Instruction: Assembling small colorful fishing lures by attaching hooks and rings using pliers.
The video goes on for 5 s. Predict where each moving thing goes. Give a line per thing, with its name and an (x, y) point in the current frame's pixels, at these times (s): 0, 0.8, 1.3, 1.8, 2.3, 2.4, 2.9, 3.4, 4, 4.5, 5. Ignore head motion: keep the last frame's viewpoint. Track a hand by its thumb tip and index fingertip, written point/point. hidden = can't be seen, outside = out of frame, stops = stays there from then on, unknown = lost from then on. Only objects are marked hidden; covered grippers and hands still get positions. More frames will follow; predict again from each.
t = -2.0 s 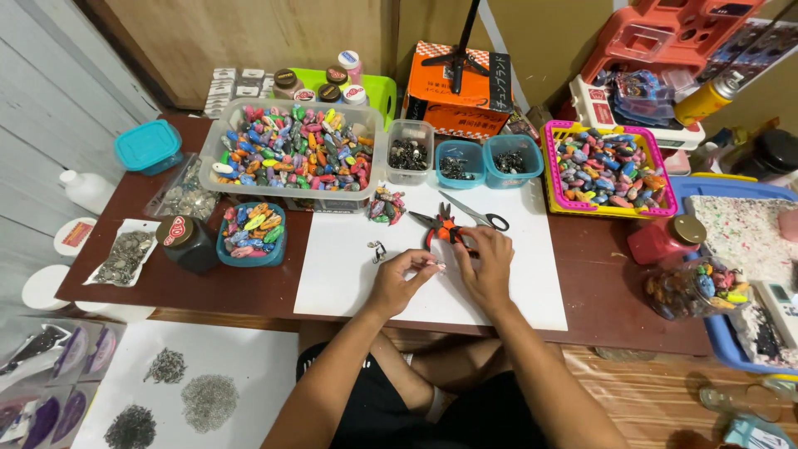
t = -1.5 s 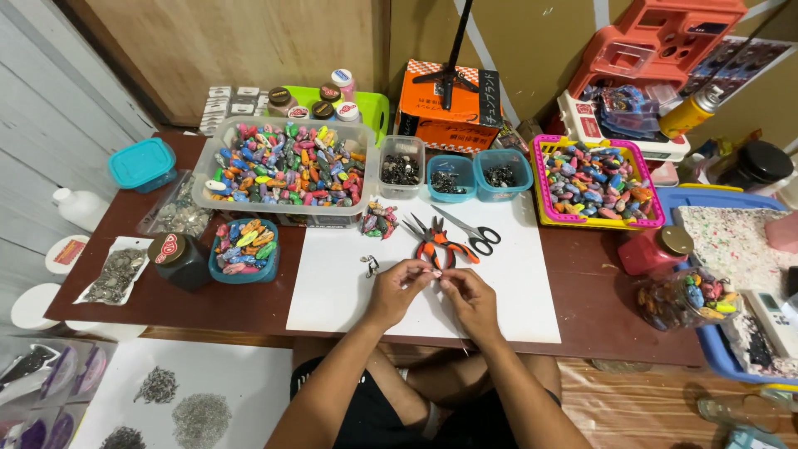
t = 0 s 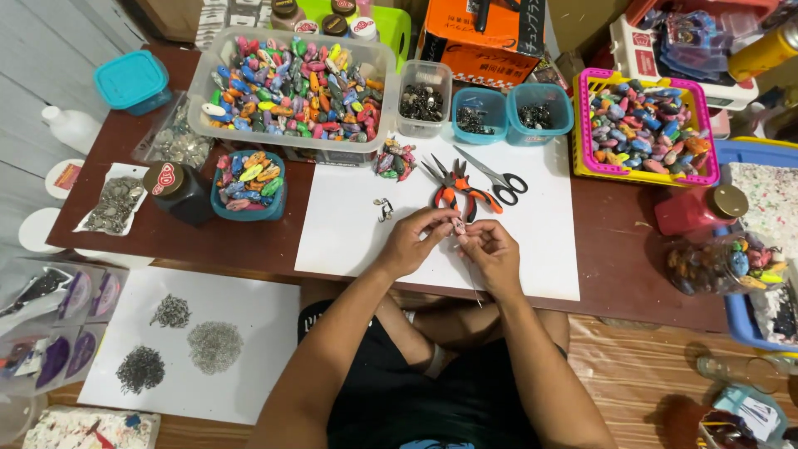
small pink lure: (458, 226) (457, 227) (461, 228) (458, 227) (457, 229) (459, 229) (459, 228) (456, 221) (426, 190) (401, 158) hidden
thin metal wire: (475, 289) (473, 289) (475, 291) (475, 291) (475, 292) (475, 292) (475, 292) (476, 289) (473, 282) (474, 274) (455, 271)
left hand: (449, 227)/(457, 213) (451, 230)/(457, 213) (451, 229)/(455, 216) (452, 228)/(452, 225) (452, 227)/(453, 222) (453, 227)/(454, 222) (450, 225)/(452, 220) (445, 221)/(446, 216) (423, 197)/(416, 191) (400, 163)/(389, 152) (389, 211)/(384, 207)

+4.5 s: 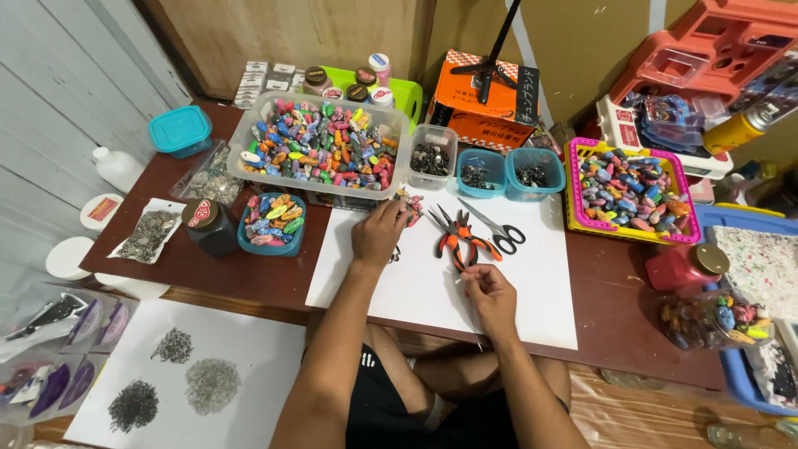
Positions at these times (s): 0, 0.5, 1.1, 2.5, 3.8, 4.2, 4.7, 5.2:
thin metal wire: (474, 319) (456, 315) (454, 314) (470, 307) hidden hidden hidden hidden
left hand: (408, 213)/(399, 202) (396, 255)/(392, 251) (404, 254)/(404, 243) (405, 256)/(406, 247) (405, 258)/(406, 250) (405, 258)/(405, 249) (407, 258)/(410, 251) (420, 254)/(425, 247)
right hand: (466, 276)/(467, 272) (452, 283)/(464, 281) (468, 279)/(470, 272) (480, 283)/(485, 267) (486, 280)/(489, 263) (484, 276)/(491, 267) (458, 270)/(455, 257) (463, 268)/(468, 258)

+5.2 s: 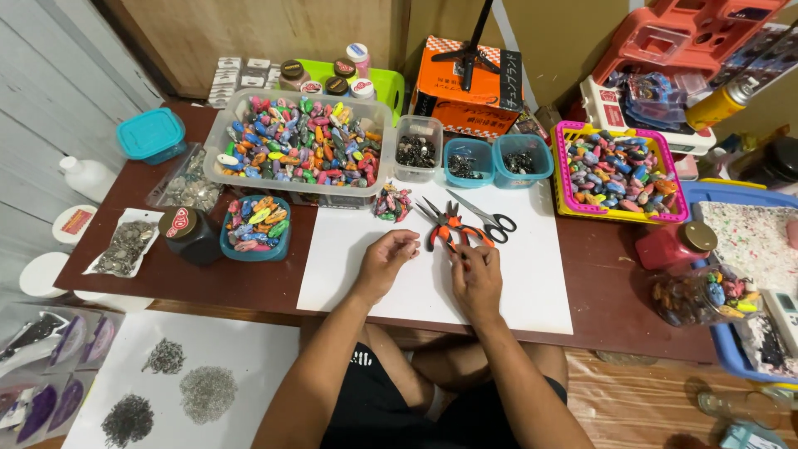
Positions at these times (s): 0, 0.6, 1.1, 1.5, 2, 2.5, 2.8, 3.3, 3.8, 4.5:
fishing hook with spinner blade: hidden hidden hidden hidden (444, 266) (443, 266) (442, 265) (437, 266) (435, 270) (426, 259)
left hand: (412, 246)/(416, 238) (431, 269)/(434, 257) (432, 270)/(434, 249) (430, 270)/(432, 246) (440, 275)/(440, 263) (437, 272)/(438, 265) (434, 270)/(437, 261) (430, 264)/(431, 257) (431, 266)/(433, 260) (421, 253)/(421, 246)
right hand: (455, 258)/(460, 248) (435, 275)/(442, 262) (435, 277)/(440, 260) (440, 274)/(438, 264) (448, 267)/(449, 262) (445, 274)/(445, 260) (446, 272)/(451, 262) (443, 273)/(446, 265) (442, 274)/(443, 266) (445, 274)/(443, 248)

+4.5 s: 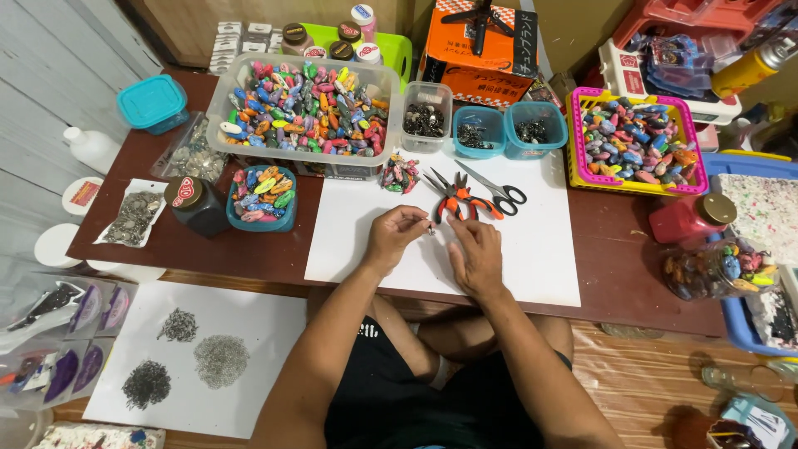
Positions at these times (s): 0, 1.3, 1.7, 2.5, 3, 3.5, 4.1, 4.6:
fishing hook with spinner blade: (431, 229) (447, 231) stops
left hand: (426, 224)/(427, 217) (440, 235)/(443, 219) (440, 237)/(445, 224) (439, 244)/(442, 229) (438, 232)/(443, 220) (440, 239)/(449, 226) (439, 232)/(446, 225) (418, 211)/(425, 204)
right hand: (452, 245)/(450, 218) (451, 238)/(455, 224) (449, 244)/(453, 234) (449, 247)/(447, 222) (452, 244)/(458, 234) (448, 247)/(447, 232) (454, 240)/(453, 219) (470, 232)/(472, 227)

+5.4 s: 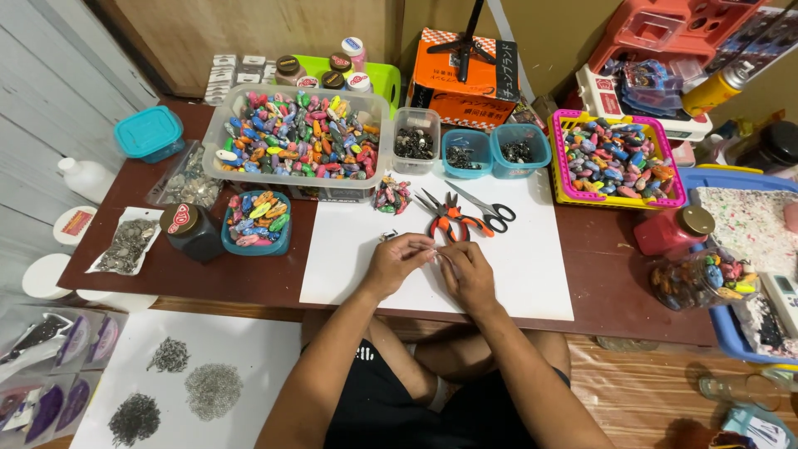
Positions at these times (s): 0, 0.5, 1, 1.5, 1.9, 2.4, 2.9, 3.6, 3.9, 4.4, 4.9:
fishing hook with spinner blade: (435, 254) (430, 255) (431, 261) (433, 253) (432, 249) (424, 246) (419, 245) (417, 243) (413, 240) stops
left hand: (430, 254)/(432, 244) (424, 247)/(429, 247) (428, 255)/(430, 261) (428, 252)/(431, 254) (427, 250)/(425, 246) (418, 244)/(415, 241) (415, 242)/(413, 239) (409, 236)/(409, 234) (414, 241)/(411, 236) (414, 245)/(412, 237) (411, 247)/(408, 238)
right hand: (441, 259)/(441, 249) (442, 258)/(445, 251) (444, 266)/(441, 256) (448, 262)/(437, 248) (444, 255)/(444, 244) (464, 241)/(471, 237) (480, 235)/(482, 235) (464, 243)/(462, 241) (454, 245)/(456, 244) (446, 247)/(450, 245) (437, 254)/(439, 247)

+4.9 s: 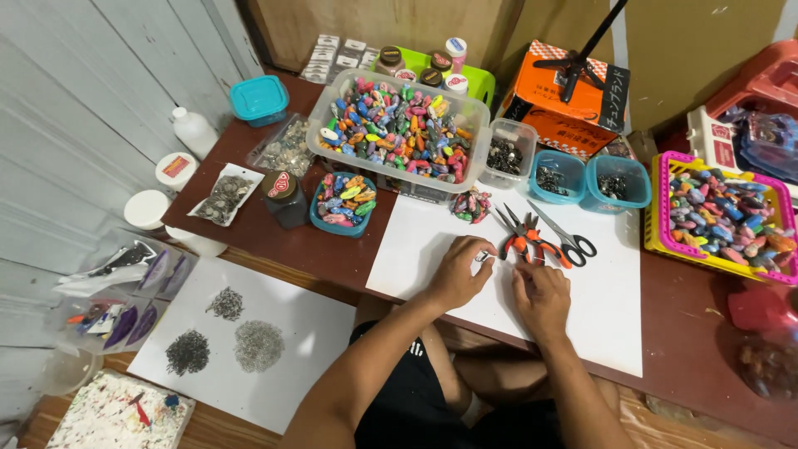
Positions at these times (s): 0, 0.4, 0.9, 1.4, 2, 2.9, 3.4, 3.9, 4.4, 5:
gray-green lure: hidden hidden hidden hidden (427, 129) (465, 139) stops
left hand: (492, 261)/(492, 251) (468, 185)/(467, 172) (427, 144)/(423, 124) (427, 143)/(403, 129) (425, 132)/(425, 121) (469, 150)/(468, 126) (471, 151)/(471, 128) (469, 149)/(471, 131) (468, 154)/(469, 132) (467, 159)/(464, 129)

